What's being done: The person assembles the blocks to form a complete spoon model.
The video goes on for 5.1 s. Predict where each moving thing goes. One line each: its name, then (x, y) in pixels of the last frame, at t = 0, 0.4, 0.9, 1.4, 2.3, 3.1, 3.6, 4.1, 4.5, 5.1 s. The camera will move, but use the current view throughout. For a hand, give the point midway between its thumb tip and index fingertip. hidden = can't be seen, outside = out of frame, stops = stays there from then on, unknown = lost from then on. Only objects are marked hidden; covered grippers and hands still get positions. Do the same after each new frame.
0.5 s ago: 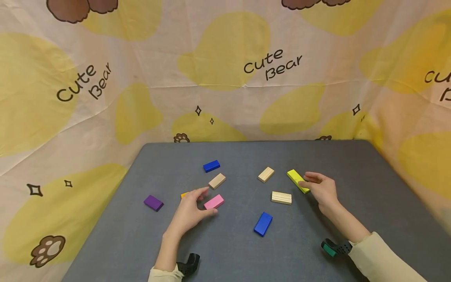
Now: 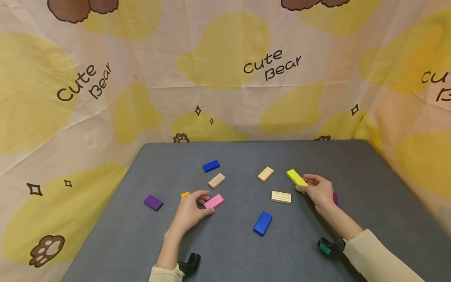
long yellow block: (297, 180) (298, 180) (297, 179) (298, 180) (266, 188) (254, 200) stops
right hand: (297, 181) (297, 182) (297, 182) (297, 182) (263, 191) (253, 196) (250, 197) (248, 192) (248, 195) (248, 196)

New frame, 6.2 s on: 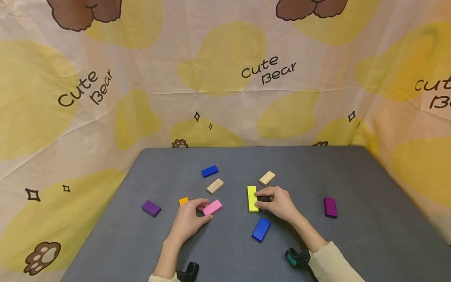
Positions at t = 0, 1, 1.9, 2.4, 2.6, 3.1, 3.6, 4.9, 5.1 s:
pink block: hidden (238, 180) (250, 182) stops
right hand: (251, 200) (251, 200) (251, 201) (251, 201) (251, 201) (251, 201) (251, 201) (255, 195) (263, 191)

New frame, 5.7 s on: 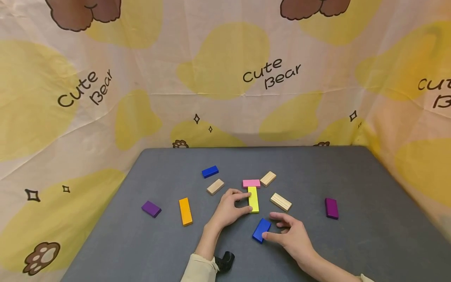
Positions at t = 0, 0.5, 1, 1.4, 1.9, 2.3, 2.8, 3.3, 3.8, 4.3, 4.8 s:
blue block: (261, 230) (262, 230) (263, 229) (263, 229) (260, 222) (256, 224) stops
right hand: (261, 225) (258, 232) (258, 232) (259, 231) (257, 221) (254, 224) stops

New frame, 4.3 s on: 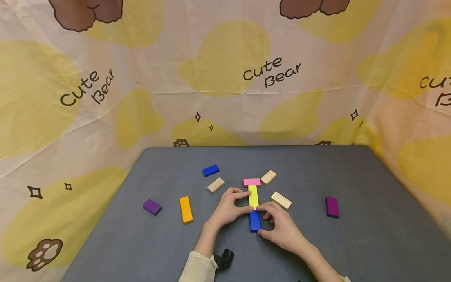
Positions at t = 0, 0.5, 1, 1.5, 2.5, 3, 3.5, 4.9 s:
right hand: (253, 222) (253, 222) (253, 222) (253, 222) (278, 191) (280, 194) (279, 198) (278, 200)

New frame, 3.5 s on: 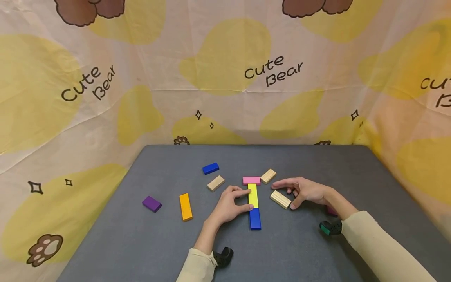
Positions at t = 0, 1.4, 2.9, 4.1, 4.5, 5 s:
striped natural wood block: (280, 199) (281, 200) (274, 200) (257, 242) stops
right hand: (279, 197) (278, 199) (272, 201) (254, 244) stops

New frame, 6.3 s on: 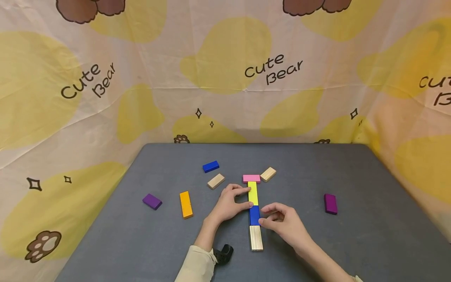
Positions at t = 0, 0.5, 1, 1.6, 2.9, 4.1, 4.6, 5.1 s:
left hand: (248, 196) (248, 196) (248, 196) (247, 196) (183, 195) (185, 196) (184, 196) (187, 199)

